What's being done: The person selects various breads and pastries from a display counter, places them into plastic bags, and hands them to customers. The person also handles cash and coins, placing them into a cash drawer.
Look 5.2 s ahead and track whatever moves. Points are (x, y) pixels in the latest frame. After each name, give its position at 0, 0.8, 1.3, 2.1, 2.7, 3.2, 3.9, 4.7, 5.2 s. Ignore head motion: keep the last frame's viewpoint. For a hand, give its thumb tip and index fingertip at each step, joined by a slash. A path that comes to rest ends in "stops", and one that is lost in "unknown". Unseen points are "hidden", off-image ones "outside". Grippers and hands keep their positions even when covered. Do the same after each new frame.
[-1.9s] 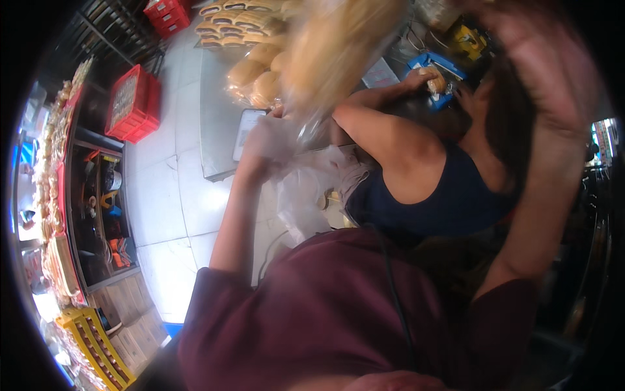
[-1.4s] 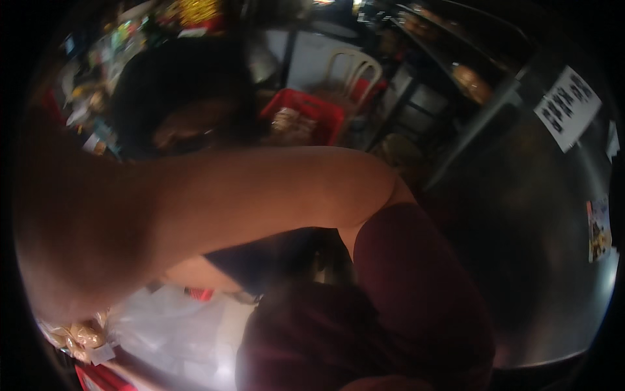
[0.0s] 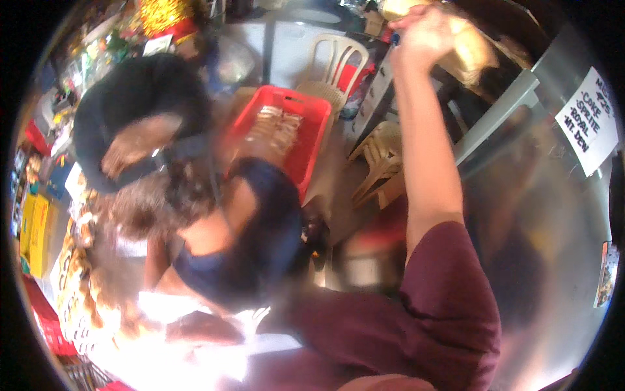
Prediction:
large translucent plastic bag: (210, 357) outside outside outside outside outside outside outside outside
clear pack of round buns: (461, 49) (170, 339) (161, 373) (120, 324) stops
left hand: (213, 311)/(204, 293) outside/(134, 346) outside (163, 385)/(148, 369) outside outside outside outside outside
right hand: (430, 11)/(412, 11) outside (223, 379)/(202, 370) outside/(158, 372) outside outside outside outside outside

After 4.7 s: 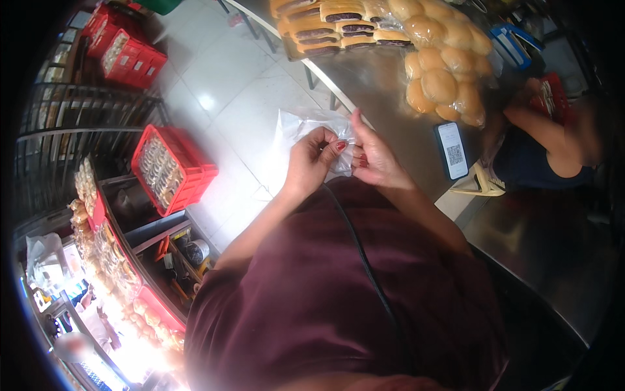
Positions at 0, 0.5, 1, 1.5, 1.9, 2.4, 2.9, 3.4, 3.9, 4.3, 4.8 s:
large translucent plastic bag: (312, 135) (320, 129) (321, 133) (336, 110) (312, 142) (402, 128) (375, 121) (330, 104) (493, 140) (431, 182) (463, 183)
clear pack of round buns: (435, 24) (435, 24) (435, 24) (435, 24) (435, 24) (435, 24) (434, 27) outside (376, 51) (381, 147) (420, 117)
left hand: (341, 145)/(335, 146) (332, 135)/(331, 141) (339, 135)/(337, 139) (256, 92)/(267, 91) (338, 107)/(334, 105) (319, 157)/(332, 147) (385, 8)/(394, 27) outside (310, 47)/(323, 45) (334, 130)/(344, 126) (388, 94)/(389, 95)
right hand: (359, 125)/(358, 138) (356, 132)/(348, 129) (354, 134)/(347, 132) (399, 114)/(387, 106) (355, 143)/(350, 134) (464, 130)/(469, 131) (447, 177)/(446, 164) (413, 150)/(421, 114) (515, 164)/(555, 121) (459, 181)/(481, 140) (510, 269)/(526, 249)

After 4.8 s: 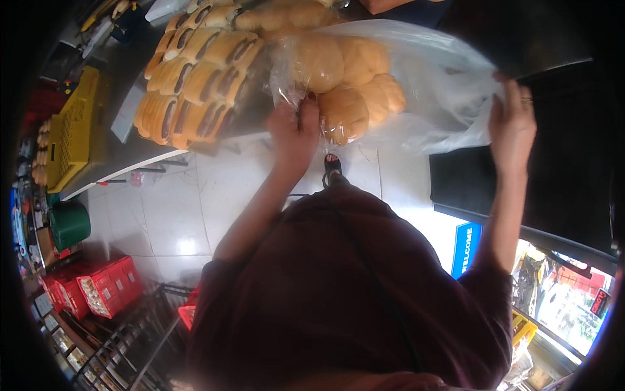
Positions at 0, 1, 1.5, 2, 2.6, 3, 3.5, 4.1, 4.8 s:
large translucent plastic bag: (420, 88) (460, 113) (475, 129) (472, 92) (440, 76) (443, 84) (444, 98) (442, 93) (445, 107)
clear pack of round buns: (342, 83) (415, 121) (444, 131) (423, 110) (371, 107) (380, 115) (390, 125) (381, 113) (370, 119)
clear pack of golden buns: (278, 16) (278, 16) (280, 17) (304, 9) (390, 49) (389, 97) (422, 103) (419, 102) (394, 115)
clear pack of round buns: (320, 38) (320, 38) (320, 38) (320, 38) (320, 38) (320, 38) (317, 32) (302, 32) (427, 108)
left hand: (309, 97)/(310, 97) (314, 34)/(311, 31) (319, 15)/outside (253, 7)/(261, 1) outside (344, 91)/(345, 85) (310, 52)/(306, 58) (265, 38)/(268, 26) (367, 60)/(368, 59)
right hand: (507, 98)/(501, 76) (535, 92)/(527, 81) (550, 129)/(527, 126) (540, 74)/(527, 62) (463, 33)/(447, 34) (472, 49)/(456, 47) (507, 74)/(493, 64) (492, 61)/(479, 54) (524, 91)/(513, 79)

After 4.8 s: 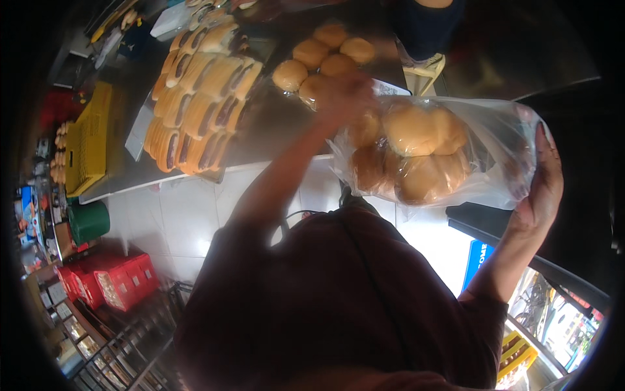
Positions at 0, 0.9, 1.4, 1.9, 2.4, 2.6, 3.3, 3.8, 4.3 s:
large translucent plastic bag: (444, 152) (475, 148) (345, 177) (300, 122) (312, 127) (257, 192) outside outside outside
clear pack of round buns: (366, 156) hidden hidden (238, 139) hidden hidden hidden hidden hidden
clear pack of golden buns: (389, 156) hidden hidden (265, 130) hidden hidden hidden hidden hidden
clear pack of round buns: (425, 152) (327, 160) (269, 168) (311, 114) hidden hidden hidden hidden hidden
clear pack of six buns: (322, 64) (358, 140) (311, 170) (347, 117) hidden hidden hidden hidden hidden
left hand: (368, 86)/(371, 83) (278, 155)/(283, 143) (246, 115)/(232, 102) (210, 104)/(213, 107) (260, 119)/(239, 124) (178, 208)/(168, 216) outside outside outside
right hand: (540, 136)/(529, 119) (520, 100)/(503, 84) (438, 36)/(399, 21) (409, 53)/(404, 43) (338, 11)/(318, 6) outside outside outside outside

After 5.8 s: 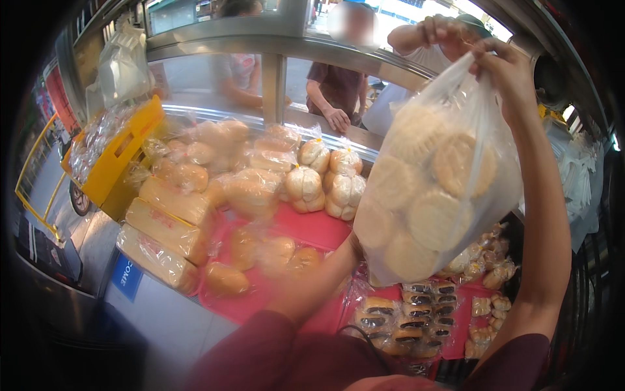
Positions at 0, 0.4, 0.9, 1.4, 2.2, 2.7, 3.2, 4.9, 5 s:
large translucent plastic bag: (435, 181) (420, 155) (440, 87) (555, 223) (555, 223) (555, 223) (555, 223) hidden hidden
folded purple banknote: hidden hidden hidden (424, 183) (383, 295) (407, 304) (355, 279) (283, 308) (283, 308)
left hand: (389, 207)/(402, 203) (389, 190)/(404, 186) (416, 99)/(435, 96) (425, 174)/(437, 172) (379, 293)/(379, 284) (396, 313)/(401, 303) (333, 284)/(340, 280) (270, 280)/(270, 274) (279, 273)/(280, 267)
right hand: (474, 53)/(471, 45) (437, 38)/(433, 32) (476, 64)/(481, 42) (448, 210)/(447, 196) (392, 307)/(396, 303) (423, 306)/(427, 304) (477, 258)/(486, 251) unknown

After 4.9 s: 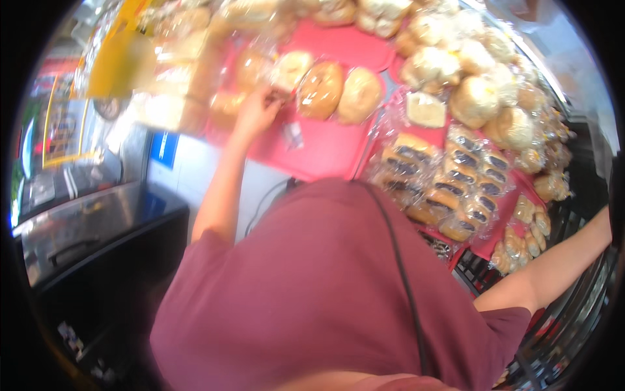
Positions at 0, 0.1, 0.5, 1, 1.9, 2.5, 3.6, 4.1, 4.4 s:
small white plastic bag: hidden hidden hidden hidden (600, 149) (431, 150) (456, 182) (469, 184) (477, 195)
left hand: (280, 103)/(282, 97) (290, 94)/(292, 88) (396, 67)/(404, 60) unknown

